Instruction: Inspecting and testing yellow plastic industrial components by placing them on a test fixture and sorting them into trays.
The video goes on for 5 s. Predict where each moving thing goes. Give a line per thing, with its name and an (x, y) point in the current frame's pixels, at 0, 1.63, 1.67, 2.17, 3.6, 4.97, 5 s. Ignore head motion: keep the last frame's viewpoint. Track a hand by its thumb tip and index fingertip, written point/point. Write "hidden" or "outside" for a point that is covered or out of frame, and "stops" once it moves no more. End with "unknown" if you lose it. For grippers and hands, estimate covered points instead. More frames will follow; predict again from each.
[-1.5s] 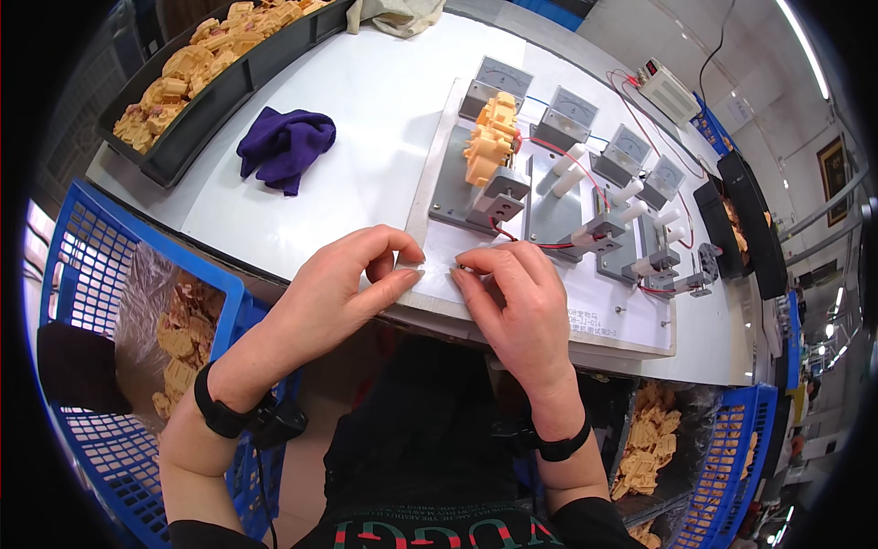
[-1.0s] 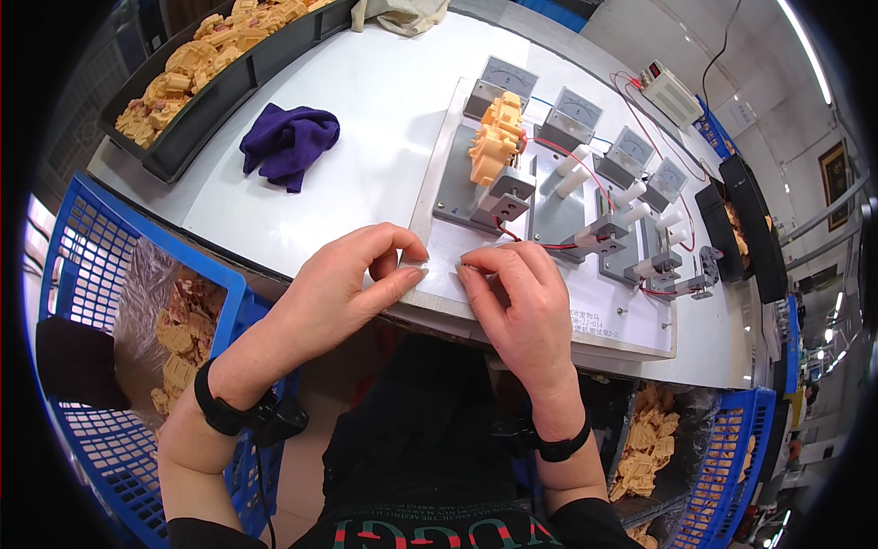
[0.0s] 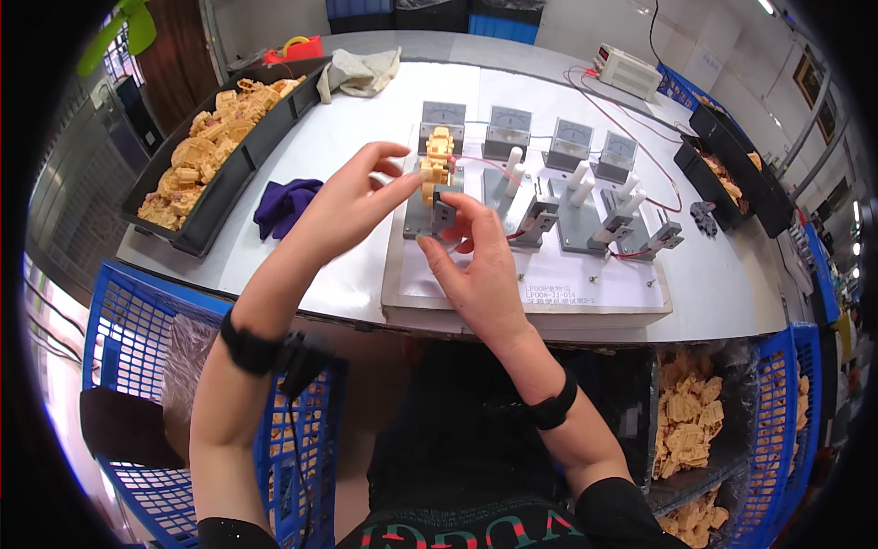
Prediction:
yellow plastic gearbox: hidden hidden hidden hidden (384, 132) (439, 168) (439, 168)
grey sliding clamp block: (444, 213) (411, 227) (411, 227) (411, 227) (441, 234) (445, 216) (445, 216)
left hand: (420, 183)/(405, 157) (198, 346)/(202, 341) (195, 355)/(199, 351) (308, 427)/(301, 404) (366, 120)/(371, 118) (192, 356)/(195, 353) (201, 378)/(203, 375)
right hand: (427, 245)/(449, 199) (745, 457)/(752, 448) (742, 469)/(753, 458) (783, 416)/(792, 408) (433, 264)/(440, 227) (474, 257)/(472, 253) (473, 258)/(471, 252)

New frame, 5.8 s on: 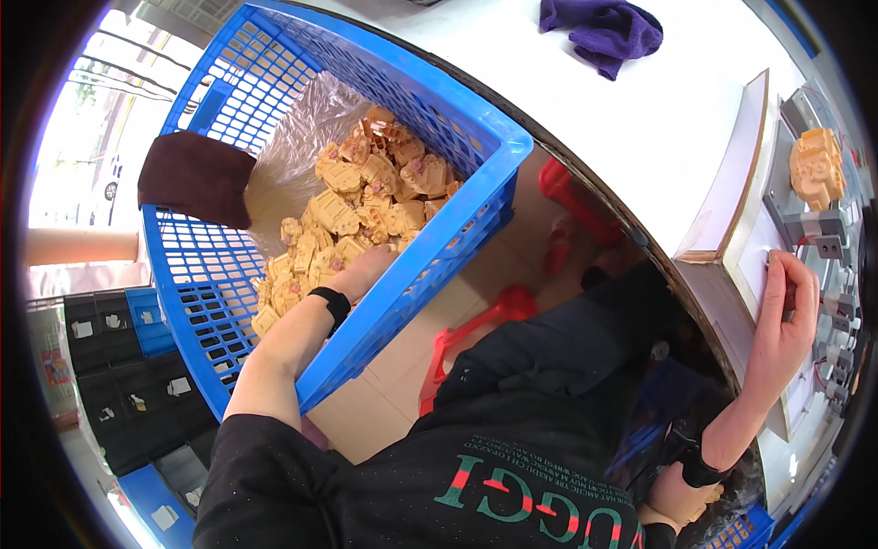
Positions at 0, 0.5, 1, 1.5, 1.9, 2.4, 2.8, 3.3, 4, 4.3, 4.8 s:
yellow plastic gearbox: hidden (346, 136) (694, 63) hidden (861, 223) (843, 241) (843, 241) (843, 241) (843, 241) (843, 241) (840, 234)
grey sliding clamp block: hidden hidden (828, 311) (826, 324) (828, 329) (839, 318) stops
left hand: (401, 272)/(399, 264) (345, 163)/(336, 134) (666, 110)/(696, 29) unknown
right hand: (778, 267)/(775, 260) (779, 269)/(786, 256) (804, 311)/(832, 309) (807, 313)/(824, 303) (808, 317)/(825, 304) (802, 321)/(826, 313) (782, 328)/(785, 327) (784, 333)/(786, 329) (789, 334)/(788, 326) (802, 341)/(800, 328) (844, 237)/(841, 222)

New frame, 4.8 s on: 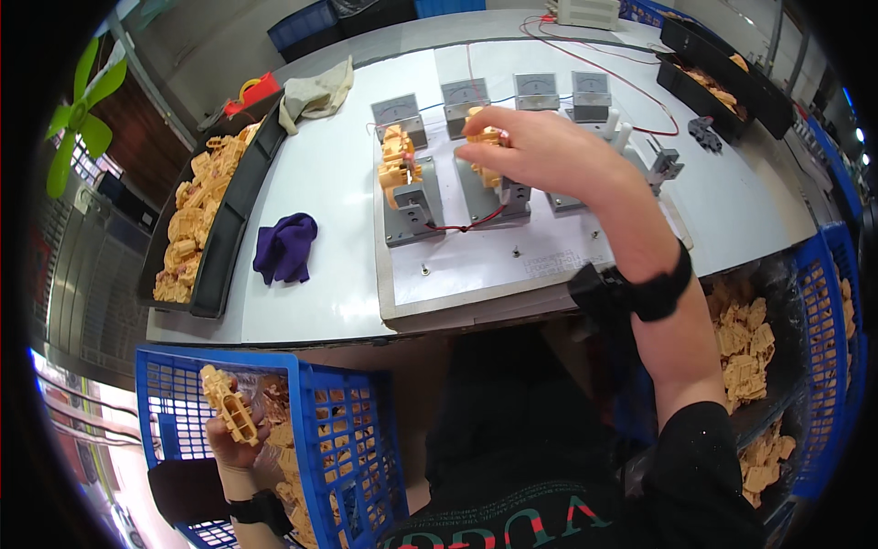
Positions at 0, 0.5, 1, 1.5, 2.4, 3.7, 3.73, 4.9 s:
yellow plastic gearbox: (229, 405) (340, 325) (469, 77) (496, 43) (548, 122) (570, 137) stops
grey sliding clamp block: (612, 177) (612, 177) (611, 177) (609, 181) (618, 198) (613, 177) stops
left hand: (221, 424)/(230, 376) (339, 372)/(327, 269) (484, 93)/(463, 65) (491, 49)/(481, 38) (518, 130)/(564, 119) (382, 272)/(385, 250) (383, 276)/(385, 260) (432, 275)/(425, 263)
right hand: (474, 152)/(486, 134) (505, 136)/(512, 101) (602, 192)/(607, 162) (594, 206)/(603, 167) (593, 210)/(601, 191) (604, 235)/(607, 230) (603, 235)/(606, 231) (572, 145)/(587, 107)

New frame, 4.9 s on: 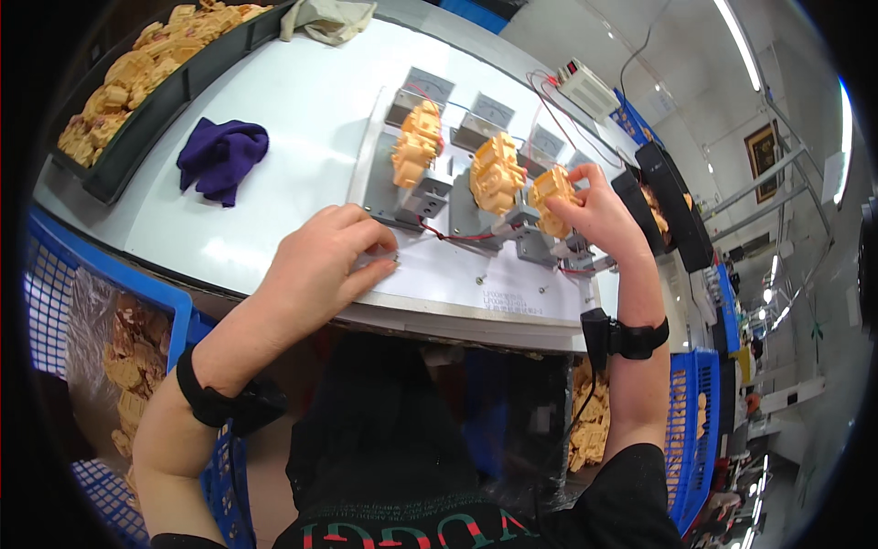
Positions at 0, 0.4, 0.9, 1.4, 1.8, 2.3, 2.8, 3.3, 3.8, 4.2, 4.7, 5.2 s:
right hand: (550, 205)/(572, 180) (557, 202)/(581, 174) (616, 223)/(620, 211) (559, 208)/(564, 198) (560, 208)/(563, 193) (577, 204)/(577, 185) (603, 229)/(600, 224) (567, 269)/(568, 258) (523, 258)/(550, 200) (505, 227)/(528, 174) (499, 234)/(523, 187) (507, 294)/(507, 283)

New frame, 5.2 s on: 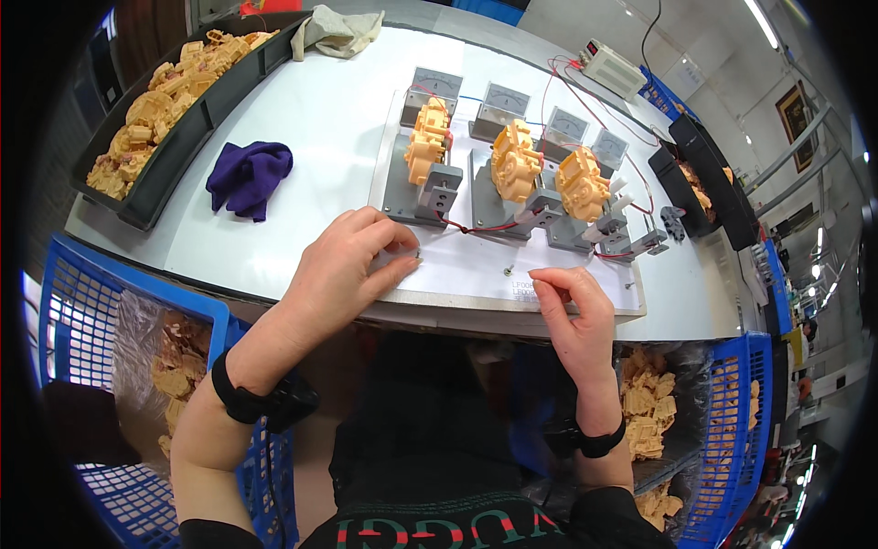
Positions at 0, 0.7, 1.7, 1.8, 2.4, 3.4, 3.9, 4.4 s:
right hand: (538, 285)/(537, 274) (602, 267)/(601, 259) (576, 281)/(577, 269) (575, 281)/(577, 269) (576, 283)/(579, 269) (579, 279)/(579, 271) stops

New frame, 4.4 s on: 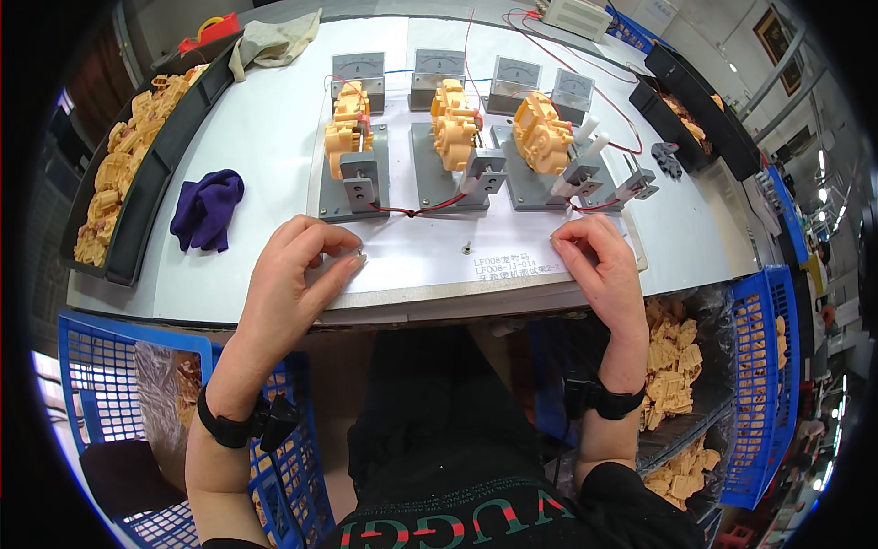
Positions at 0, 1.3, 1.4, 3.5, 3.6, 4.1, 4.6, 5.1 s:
right hand: (562, 244)/(562, 238) (566, 243)/(564, 237) (566, 242)/(564, 236) (564, 241)/(564, 236) (563, 241)/(564, 235) (488, 255)/(482, 237) (475, 256)/(477, 248) (474, 258)/(478, 249)

